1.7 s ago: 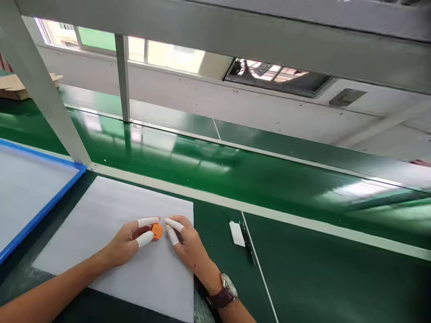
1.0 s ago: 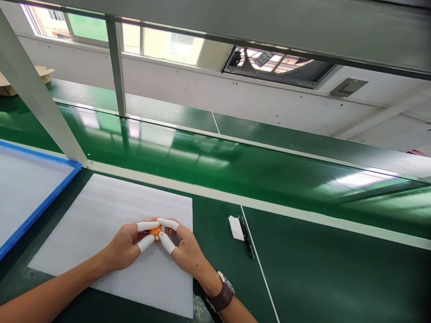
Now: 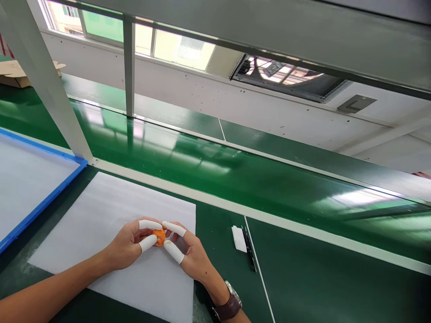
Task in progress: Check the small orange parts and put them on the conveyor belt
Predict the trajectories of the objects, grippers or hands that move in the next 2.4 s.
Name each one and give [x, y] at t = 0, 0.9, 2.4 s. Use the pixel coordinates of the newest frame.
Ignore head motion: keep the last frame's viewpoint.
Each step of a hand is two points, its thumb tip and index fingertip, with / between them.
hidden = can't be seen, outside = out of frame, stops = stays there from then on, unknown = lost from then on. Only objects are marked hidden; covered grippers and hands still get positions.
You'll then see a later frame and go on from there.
orange plug charger: [160, 237] [163, 234] [154, 155]
left hand: [157, 238]/[165, 229] [156, 236]/[163, 224] [157, 155]/[155, 153]
right hand: [167, 241]/[161, 224] [167, 235]/[166, 218] [158, 245]/[154, 236]

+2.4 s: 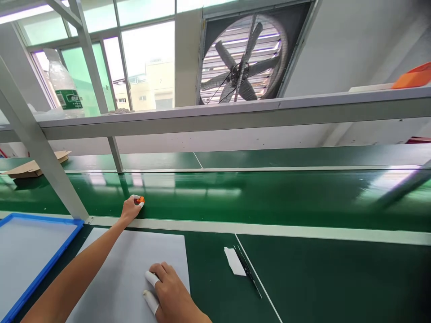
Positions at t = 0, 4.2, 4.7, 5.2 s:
orange plug charger: [140, 200] hidden hidden [25, 198]
left hand: [143, 200]/[141, 198] [138, 293]/[148, 284] [142, 288]/[148, 280] [142, 288]/[147, 285]
right hand: [150, 293]/[146, 283] [158, 277]/[146, 274] [167, 268]/[159, 257] [168, 271]/[159, 256]

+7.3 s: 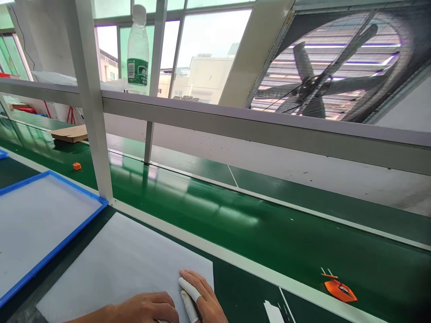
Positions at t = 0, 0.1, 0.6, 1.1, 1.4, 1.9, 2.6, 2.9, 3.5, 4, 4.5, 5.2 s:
orange plug charger: [339, 290] [339, 290] [339, 290] [339, 290] [339, 290] [277, 264] [160, 316] outside [149, 304] [156, 294] [164, 292] [169, 292]
right hand: [193, 298]/[179, 277] [195, 300]/[179, 278] [191, 299]/[179, 277] [188, 296]/[177, 275] [183, 295]/[175, 277] [270, 266]/[276, 249] [174, 301]/[178, 267] [179, 303]/[173, 285] [171, 319]/[167, 299] [175, 313]/[170, 292] [173, 310]/[171, 281] [174, 311]/[169, 287]

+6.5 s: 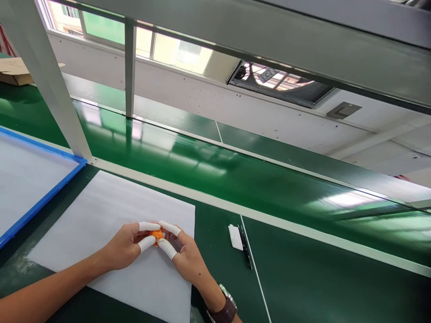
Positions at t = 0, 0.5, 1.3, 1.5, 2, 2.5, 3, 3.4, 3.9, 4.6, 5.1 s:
orange plug charger: [158, 236] [164, 241] [162, 252] [160, 244] [166, 235] [168, 238] [163, 231] [160, 229] [154, 220] [153, 235] [167, 198]
left hand: [157, 238]/[166, 225] [159, 242]/[166, 230] [158, 238]/[162, 227] [157, 231]/[162, 221] [159, 230]/[160, 221] [162, 235]/[159, 224] [156, 224]/[153, 217] [155, 225]/[151, 217] [146, 213]/[151, 208] [156, 228]/[152, 213] [160, 197]/[158, 186]
right hand: [161, 240]/[159, 222] [160, 241]/[157, 226] [166, 234]/[163, 219] [165, 241]/[165, 222] [176, 235]/[167, 223] [168, 240]/[163, 222] [168, 243]/[159, 228] [161, 248]/[153, 239] [172, 228]/[174, 210] [168, 231]/[168, 217] [168, 232]/[168, 218]

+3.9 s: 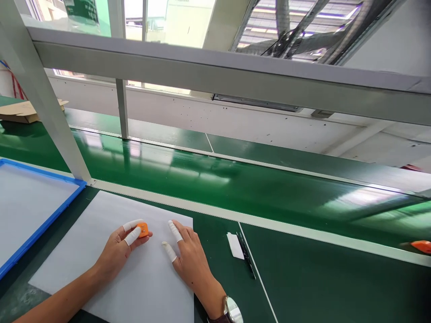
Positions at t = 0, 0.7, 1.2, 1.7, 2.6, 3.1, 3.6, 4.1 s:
orange plug charger: [142, 230] [140, 242] [156, 210] [150, 175] [111, 166] stops
left hand: [140, 227]/[146, 222] [150, 241]/[147, 227] [154, 211]/[153, 201] [152, 173]/[148, 168] [150, 292]/[144, 291] [156, 294]/[153, 288] [152, 278]/[157, 268] [151, 268]/[144, 272]
right hand: [168, 242]/[168, 223] [164, 245]/[164, 231] [164, 246]/[164, 232] [165, 245]/[164, 233] [170, 244]/[167, 242] [172, 246]/[167, 232] [174, 243]/[167, 236] [174, 242]/[165, 230]

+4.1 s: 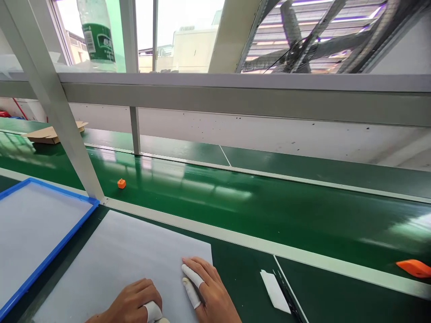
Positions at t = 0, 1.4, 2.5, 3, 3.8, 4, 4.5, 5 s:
orange plug charger: [416, 267] [416, 267] [416, 267] [416, 267] [416, 267] [416, 267] [266, 236] [222, 244]
left hand: [165, 319]/[157, 322] [167, 308]/[169, 303] outside/[160, 315] outside/[162, 315] [157, 307]/[170, 313] [152, 304]/[166, 315] [150, 306]/[159, 319] [157, 308]/[169, 291]
right hand: [193, 280]/[181, 263] [193, 280]/[181, 264] [193, 282]/[181, 266] [192, 281]/[182, 265] [193, 283]/[179, 270] [190, 281]/[182, 277] [271, 245]/[252, 222] [238, 250]/[220, 233]

